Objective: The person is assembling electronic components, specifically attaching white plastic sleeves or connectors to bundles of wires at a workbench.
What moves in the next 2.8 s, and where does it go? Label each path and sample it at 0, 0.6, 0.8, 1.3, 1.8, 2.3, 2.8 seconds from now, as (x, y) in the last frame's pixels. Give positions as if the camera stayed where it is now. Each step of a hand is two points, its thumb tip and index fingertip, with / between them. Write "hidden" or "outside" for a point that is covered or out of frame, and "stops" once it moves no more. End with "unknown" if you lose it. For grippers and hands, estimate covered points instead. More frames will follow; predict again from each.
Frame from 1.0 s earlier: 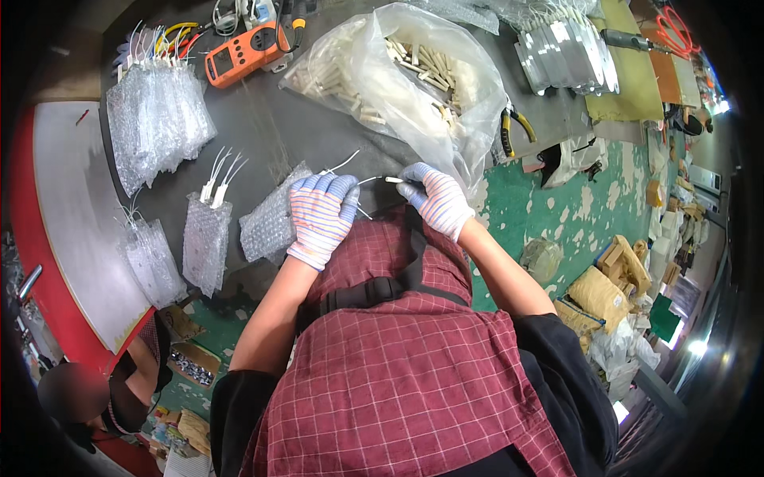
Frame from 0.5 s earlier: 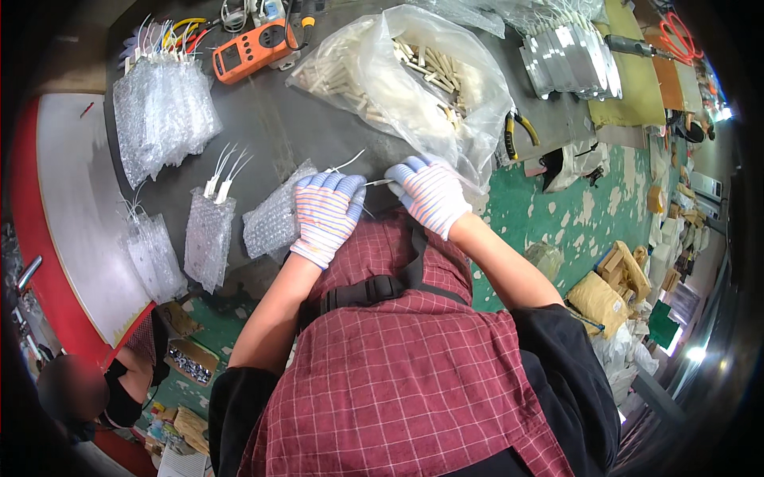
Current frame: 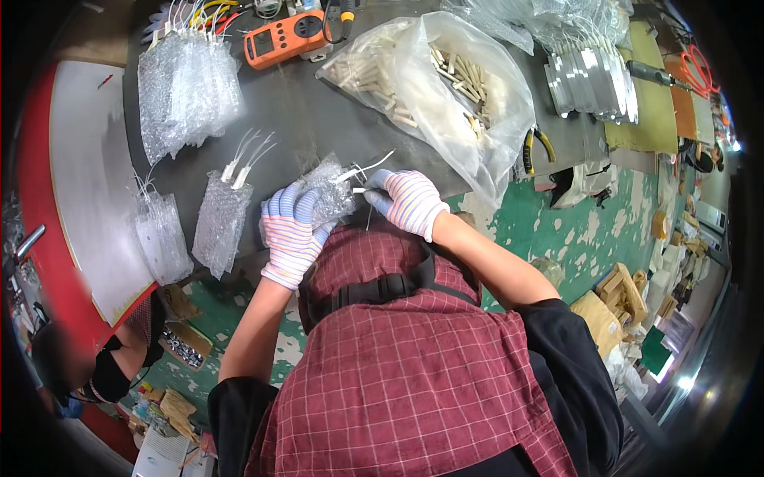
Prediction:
bubble-wrapped component with white wires: (322, 196) (310, 203) (310, 202) (222, 212) (221, 222) stops
white plastic sleeve: (359, 191) (338, 201) (303, 193) (243, 179) stops
left hand: (329, 223)/(311, 189) (319, 234)/(298, 191) (317, 235)/(295, 195) (239, 214)/(204, 185) (335, 215)/(325, 176) (331, 215)/(322, 171) (324, 219)/(317, 171)
right hand: (370, 195)/(372, 188) (346, 204)/(340, 196) (343, 199)/(336, 194) (382, 161)/(376, 155) (374, 178)/(374, 175) (355, 176)/(358, 170) (393, 172)/(401, 165)

